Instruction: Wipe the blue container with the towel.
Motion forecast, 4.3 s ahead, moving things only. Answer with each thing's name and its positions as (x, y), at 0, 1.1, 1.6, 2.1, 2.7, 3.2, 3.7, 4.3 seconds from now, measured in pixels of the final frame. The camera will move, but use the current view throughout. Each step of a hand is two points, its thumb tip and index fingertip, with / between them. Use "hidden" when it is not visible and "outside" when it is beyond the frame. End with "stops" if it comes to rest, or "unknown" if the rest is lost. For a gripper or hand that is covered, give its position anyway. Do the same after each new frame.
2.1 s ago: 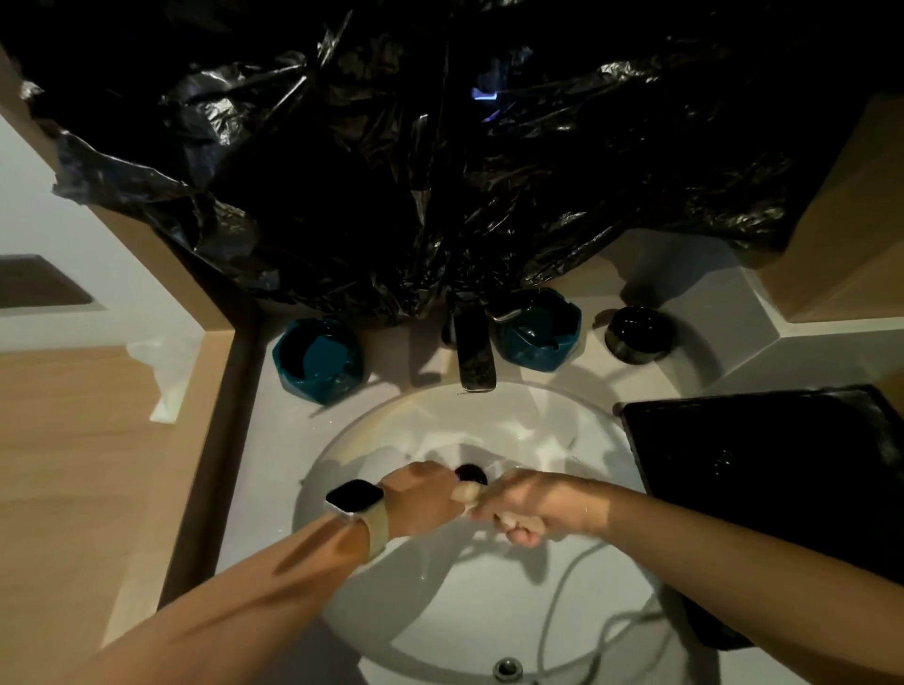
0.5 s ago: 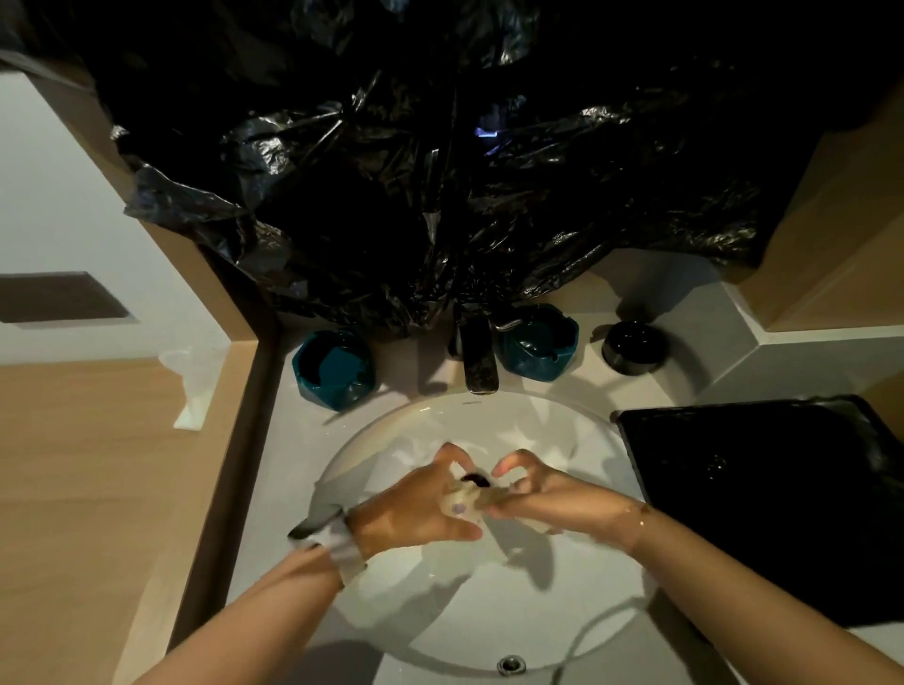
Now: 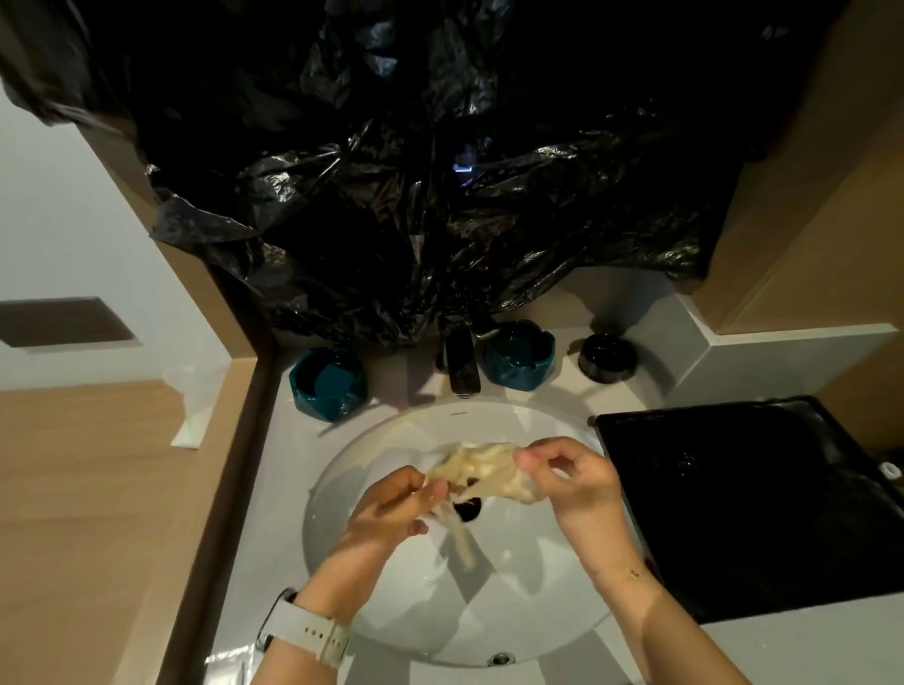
cream spotted towel: (482, 473) (452, 502) (453, 495) (453, 490) (524, 510) (539, 495) (469, 481) (457, 508)
teal hexagonal container: (329, 383) (329, 383) (329, 384) (343, 402) (425, 457) (426, 453) (435, 497) (451, 459)
left hand: (452, 481)/(436, 506) (421, 435)/(430, 421) (313, 384)/(285, 402) (331, 413)/(321, 416) (422, 485)/(416, 413) (415, 473)/(423, 402) (438, 462)/(445, 463) (432, 418)/(459, 448)
right hand: (518, 455)/(523, 463) (490, 433)/(478, 468) unknown

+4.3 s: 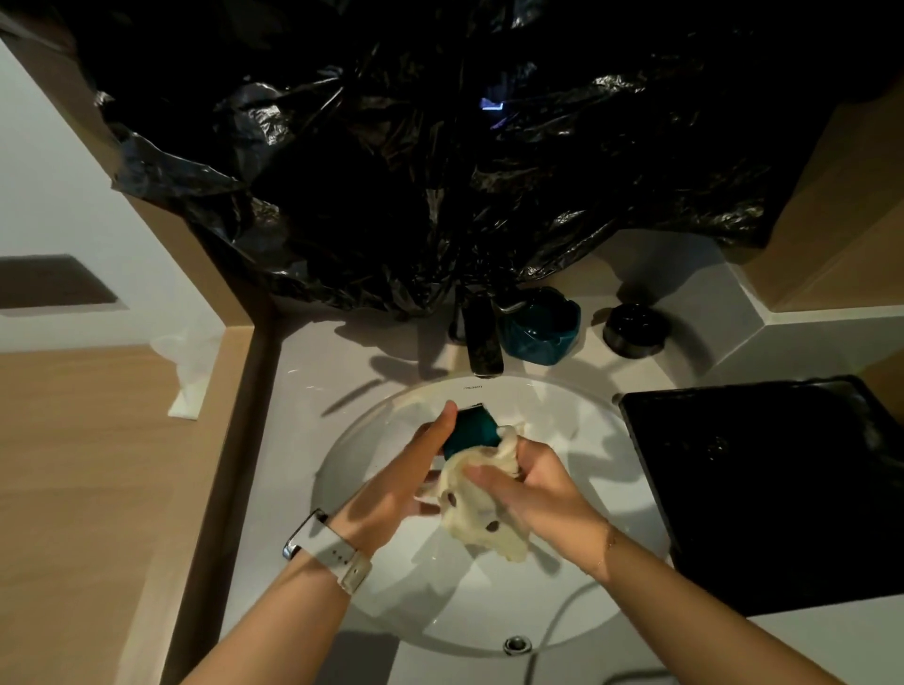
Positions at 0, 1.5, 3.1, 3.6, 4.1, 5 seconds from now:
cream spotted towel: (477, 501) (476, 489) (471, 479) (469, 508) (452, 497) (500, 444)
teal hexagonal container: (469, 445) (481, 442) (467, 433) (444, 457) (450, 448) (464, 458)
left hand: (450, 402)/(478, 432) (481, 414)/(504, 443) (453, 411)/(504, 431) (455, 443)/(468, 428) (442, 420)/(488, 438) (436, 419)/(481, 420)
right hand: (463, 467)/(463, 467) (476, 478)/(461, 487) (466, 457)/(471, 479) (446, 532)/(459, 500) (444, 469)/(440, 485) (489, 438)/(493, 435)

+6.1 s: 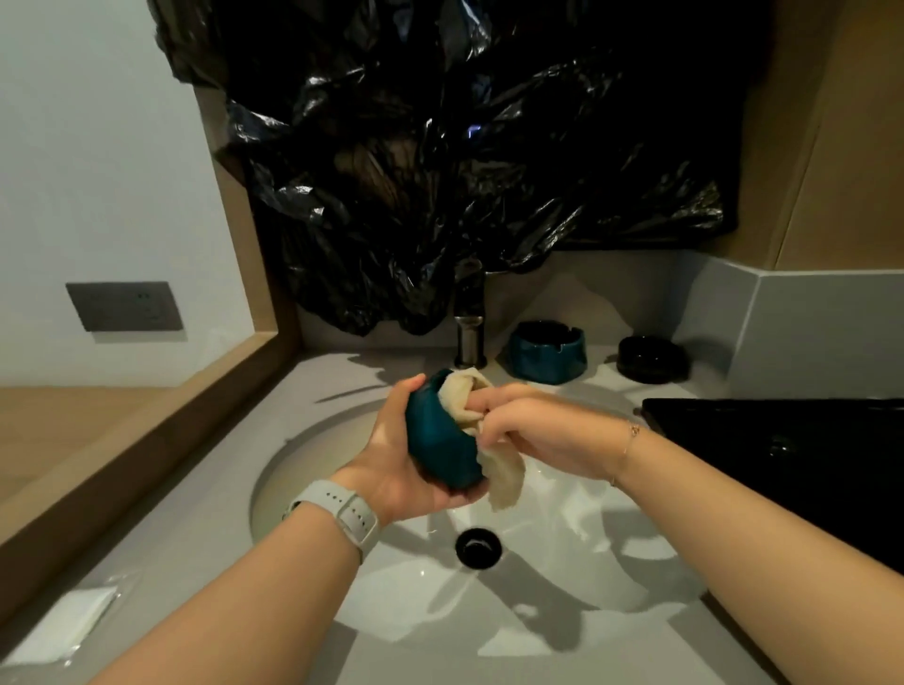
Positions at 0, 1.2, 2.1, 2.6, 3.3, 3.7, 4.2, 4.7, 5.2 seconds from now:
cream spotted towel: (480, 424) (501, 457) (493, 422) (489, 404) (532, 397) (529, 437) (524, 436) (522, 429) (516, 437)
teal hexagonal container: (446, 431) (474, 457) (468, 441) (471, 439) (473, 434) (477, 453) (489, 457) (495, 466) (480, 445)
left hand: (439, 379)/(480, 427) (476, 395)/(505, 447) (456, 387)/(495, 431) (460, 383)/(495, 430) (459, 375)/(506, 416) (472, 394)/(505, 446) (492, 397)/(520, 462) (500, 383)/(499, 406) (466, 373)/(459, 389)
right hand: (471, 443)/(437, 435) (514, 468)/(521, 475) (506, 450)/(496, 465) (494, 428)/(479, 446) (498, 409)/(513, 401) (487, 442)/(489, 427) (493, 430)/(515, 429) (519, 431)/(523, 431) (505, 429)/(535, 462)

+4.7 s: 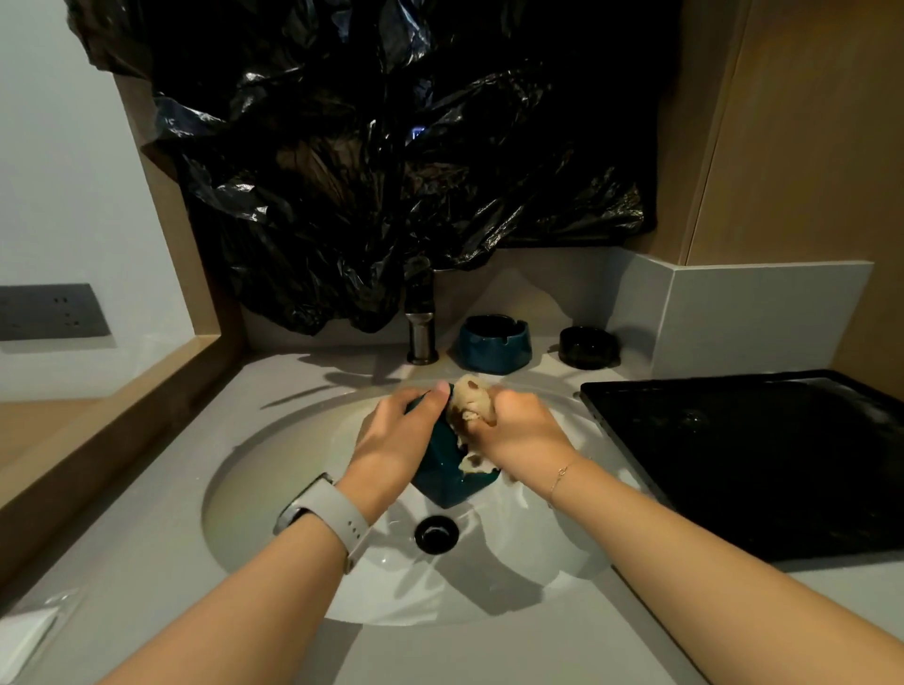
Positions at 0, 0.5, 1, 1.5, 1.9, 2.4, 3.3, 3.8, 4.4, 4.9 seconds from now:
cream spotted towel: (472, 417) (466, 424) (484, 394) (465, 430) (477, 412) (485, 414) (504, 424) (538, 356) (421, 364) (390, 412)
teal hexagonal container: (448, 452) (433, 433) (449, 419) (445, 413) (451, 412) (460, 449) (504, 462) (460, 461) (423, 442) (390, 450)
left hand: (449, 374)/(449, 396) (417, 366)/(411, 382) (462, 357)/(435, 367) (430, 366)/(408, 356) (438, 362)/(414, 352) (466, 371)/(468, 399) (508, 478)/(498, 458) (472, 425)/(456, 450) (408, 393)/(431, 423) (393, 399)/(412, 424)
right hand: (469, 418)/(473, 418) (455, 417)/(484, 446) (493, 400)/(490, 400) (444, 429)/(445, 444) (461, 417)/(455, 425) (478, 421)/(481, 436) (499, 442)/(509, 438) (525, 351)/(542, 339) (416, 392)/(408, 374) (390, 438)/(388, 433)

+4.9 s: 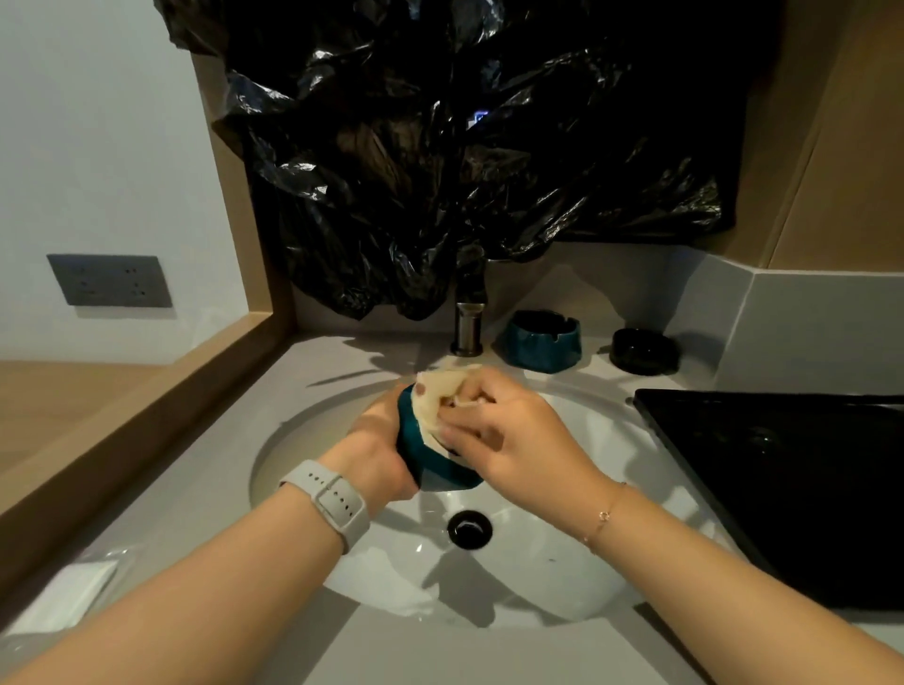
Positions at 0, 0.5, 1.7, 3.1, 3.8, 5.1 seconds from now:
cream spotted towel: (439, 403) (450, 417) (498, 448) (468, 489) (500, 475) (553, 419)
teal hexagonal container: (435, 441) (441, 439) (467, 437) (445, 389) (452, 395) (463, 408)
left hand: (441, 389)/(459, 417) (450, 397)/(470, 430) (442, 364)/(462, 407) (398, 367)/(436, 366) (410, 367)/(454, 372) (419, 332)/(449, 364)
right hand: (439, 429)/(435, 424) (452, 438)/(448, 443) (490, 375)/(483, 410) (487, 405)/(485, 422) (504, 390)/(513, 400) (549, 354)/(541, 364)

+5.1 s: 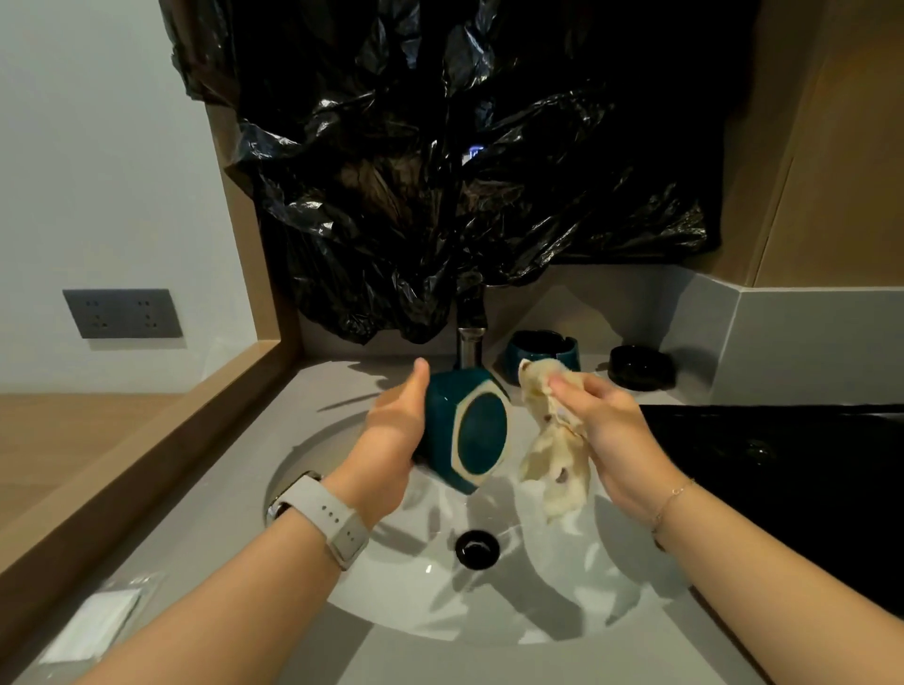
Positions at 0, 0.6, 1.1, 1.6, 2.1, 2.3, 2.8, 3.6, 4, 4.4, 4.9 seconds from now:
cream spotted towel: (554, 438) (491, 437) (490, 446) (533, 497) (538, 476) (531, 469) (479, 423) (482, 419) (484, 431) (472, 465) (455, 452)
teal hexagonal container: (466, 429) (465, 467) (460, 450) (460, 459) (481, 451) (487, 451) (478, 465) (460, 414) (485, 441) (454, 419) (444, 416)
left hand: (422, 358)/(452, 387) (443, 376)/(469, 421) (436, 366)/(454, 412) (435, 416)/(448, 441) (486, 388)/(471, 411) (506, 387)/(474, 386) (459, 382)/(482, 423) (455, 361)/(505, 418) (467, 379)/(522, 420) (440, 369)/(504, 433) (449, 379)/(486, 436)
right hand: (547, 375)/(539, 385) (473, 401)/(491, 420) (488, 381)/(498, 407) (503, 425)/(468, 426) (501, 405)/(477, 412) (505, 397)/(484, 403) (479, 382)/(495, 392) (476, 394)/(488, 374) (474, 403)/(468, 410) (456, 465)/(459, 455) (444, 465)/(443, 453)

